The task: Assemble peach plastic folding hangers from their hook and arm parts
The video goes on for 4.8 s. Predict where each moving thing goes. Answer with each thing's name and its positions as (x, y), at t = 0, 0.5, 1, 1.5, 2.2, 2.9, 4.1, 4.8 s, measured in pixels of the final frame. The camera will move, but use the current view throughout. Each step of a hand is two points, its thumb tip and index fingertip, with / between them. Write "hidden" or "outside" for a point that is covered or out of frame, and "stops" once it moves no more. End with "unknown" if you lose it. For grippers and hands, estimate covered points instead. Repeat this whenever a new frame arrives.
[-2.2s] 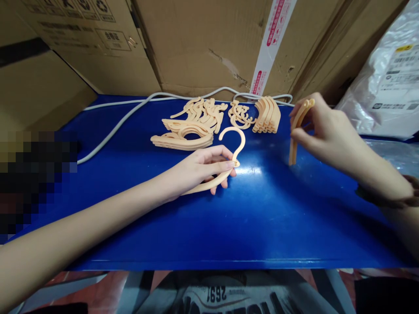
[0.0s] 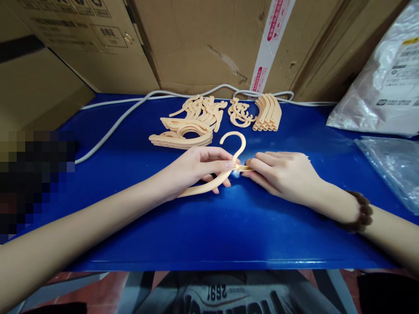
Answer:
peach curved hanger arm: (246, 168) (243, 173) (243, 175) (243, 174) (243, 173) (243, 172) (258, 168) (256, 147)
left hand: (237, 165)/(237, 166) (236, 168)/(236, 166) (238, 170)/(236, 169) (237, 167)/(235, 166) (238, 165)/(237, 166) (240, 166)/(237, 168) (233, 176)/(220, 175) (233, 174)/(223, 171)
right hand: (245, 172)/(255, 172) (246, 179)/(246, 172) (247, 182)/(241, 174) (244, 177)/(244, 180) (243, 177)/(252, 185) (244, 176)/(251, 183) (245, 175)/(253, 168) (246, 170)/(244, 158)

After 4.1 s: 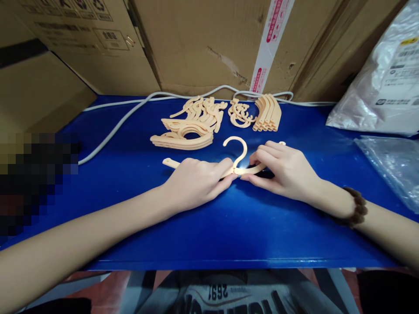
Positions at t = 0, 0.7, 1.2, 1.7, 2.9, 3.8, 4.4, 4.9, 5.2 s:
peach hanger hook with attached arm: (230, 169) (230, 168) (232, 170) (248, 174) (255, 169) (255, 170) (255, 169) (245, 168) (244, 172)
peach curved hanger arm: (258, 167) (256, 147) (250, 145) (249, 139) (248, 139) (249, 140) stops
small peach hanger clip piece: (183, 112) (183, 112) (183, 112) (183, 112) (183, 112) (185, 94) (246, 152) (234, 159) (231, 153)
left hand: (233, 175)/(220, 176) (233, 174)/(224, 171) (235, 177)/(227, 172) (236, 181)/(232, 173) (195, 88)/(186, 86) (199, 77)/(188, 85) (235, 153)/(231, 153) (228, 164)/(227, 161) (225, 159)/(229, 154)
right hand: (245, 175)/(253, 168) (247, 170)/(244, 158) (245, 170)/(240, 159) (252, 155)/(252, 157) (262, 147)/(255, 152) (261, 148)/(255, 153) (261, 148)/(255, 151) (245, 171)/(241, 159) (245, 176)/(243, 174)

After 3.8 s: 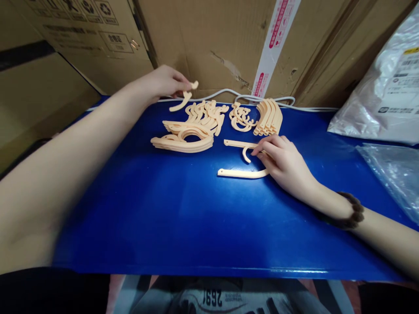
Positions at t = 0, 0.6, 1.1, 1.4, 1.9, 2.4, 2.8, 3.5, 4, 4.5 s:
peach hanger hook with attached arm: (254, 174) (255, 174) (244, 173) (243, 177) (241, 179) (246, 173) stops
peach curved hanger arm: (249, 145) (250, 146) (249, 147) (250, 148) (261, 143) (264, 143) (266, 138) (266, 135) (263, 140) (260, 143)
small peach hanger clip piece: (186, 98) (245, 158) (232, 165) (229, 159) (225, 161) (224, 164) (225, 163) (227, 167) (227, 171) (228, 171)
left hand: (201, 80)/(190, 88) (234, 158)/(230, 157) (227, 168)/(226, 166) (224, 163)/(228, 158) (226, 167)/(225, 163) (223, 169)/(225, 166) (223, 168)/(218, 174) (226, 171)/(221, 177) (232, 176)/(219, 171) (232, 173)/(217, 170)
right hand: (261, 153)/(254, 157) (260, 153)/(254, 155) (244, 176)/(240, 164) (244, 181)/(242, 179) (247, 183)/(247, 184) (247, 177)/(245, 171) (246, 177)/(243, 169) (246, 176)/(244, 168) (246, 178)/(245, 172) (245, 177)/(243, 172)

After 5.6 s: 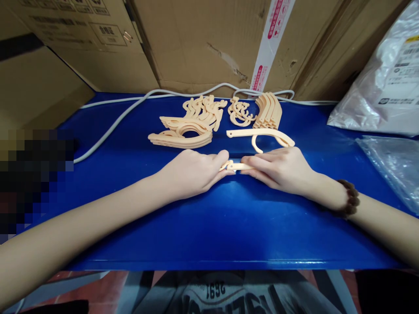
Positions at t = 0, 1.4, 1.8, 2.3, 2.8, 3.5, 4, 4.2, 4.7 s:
peach hanger hook with attached arm: (245, 167) (245, 168) (244, 167) (244, 169) (245, 165) (251, 160) (251, 163) (251, 164) (253, 171)
peach curved hanger arm: (262, 132) (260, 135) (260, 134) (260, 135) (260, 134) (248, 138) stops
small peach hanger clip piece: (225, 166) (224, 169) (223, 170) (223, 171) (223, 167) (219, 164) (219, 166) (219, 169) (219, 179)
left hand: (231, 171)/(217, 166) (228, 168)/(215, 167) (227, 168)/(215, 170) (227, 168)/(215, 171) (228, 165)/(216, 166) (223, 161)/(216, 157) (224, 164)/(216, 160) (225, 166)/(216, 164) (228, 179)/(217, 177)
right hand: (245, 171)/(245, 164) (245, 173)/(245, 167) (244, 173)/(245, 169) (244, 174)/(245, 169) (243, 171)/(245, 165) (261, 144)/(258, 146) (257, 146)/(251, 154) (255, 147)/(249, 152) (255, 147)/(248, 149)

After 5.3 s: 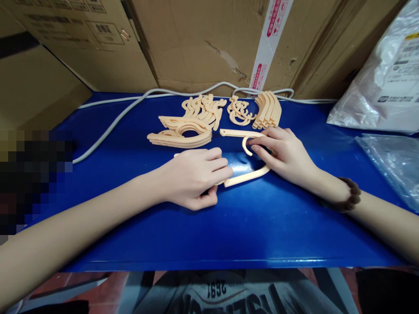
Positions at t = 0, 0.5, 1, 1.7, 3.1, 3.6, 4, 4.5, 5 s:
peach curved hanger arm: (248, 133) (248, 132) (250, 130) (252, 129) (253, 128) (253, 129) (253, 130) (251, 131) (250, 147)
small peach hanger clip piece: (179, 156) (204, 147) (240, 170) (239, 165) (241, 167) (242, 168) (241, 169) (239, 170) (235, 168)
left hand: (215, 184)/(217, 183) (217, 191)/(218, 191) (221, 183)/(233, 180) (224, 177)/(227, 175) (231, 180)/(227, 173) (230, 177)/(228, 171) (230, 175)/(228, 172) (230, 175)/(230, 171) (226, 167)/(227, 165)
right hand: (255, 148)/(248, 147) (252, 151)/(251, 151) (254, 148)/(253, 148) (256, 145)/(257, 149) (257, 145)/(259, 150) (257, 145)/(259, 150) (257, 146)/(259, 151) (255, 148)/(259, 153) (249, 162)/(258, 167)

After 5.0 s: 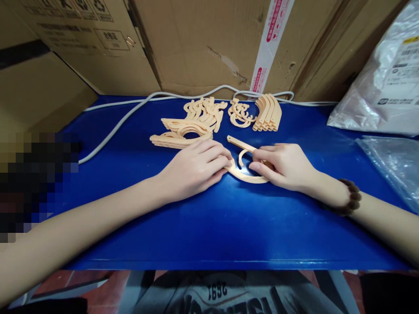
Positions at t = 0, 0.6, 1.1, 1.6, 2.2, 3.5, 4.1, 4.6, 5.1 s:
peach hanger hook with attached arm: (249, 179) (244, 181) (224, 185) (224, 160) (226, 160) (231, 154) (230, 149) (234, 148) (234, 148)
peach curved hanger arm: (249, 148) (247, 152) (244, 166) (226, 180) (231, 177) (233, 173) (230, 177) (242, 179) (240, 174)
small peach hanger clip piece: (235, 169) (233, 163) (226, 157) (234, 163) (236, 161) (237, 159) (236, 152) stops
small peach hanger clip piece: (219, 119) (219, 119) (219, 119) (219, 119) (217, 119) (267, 158) (265, 156) stops
left hand: (226, 168)/(227, 166) (226, 167)/(227, 164) (230, 167)/(223, 160) (225, 163)/(226, 163) (225, 163)/(225, 164) (224, 158)/(223, 163) (223, 152)/(222, 157) (240, 174)/(239, 163) (238, 178)/(235, 175)
right hand: (248, 163)/(257, 168) (248, 178)/(255, 173) (241, 198)/(239, 178) (243, 175)/(241, 163) (217, 110)/(220, 108) (258, 138)/(265, 143) (265, 158)/(268, 157) (269, 154)/(260, 164) (267, 159)/(260, 165)

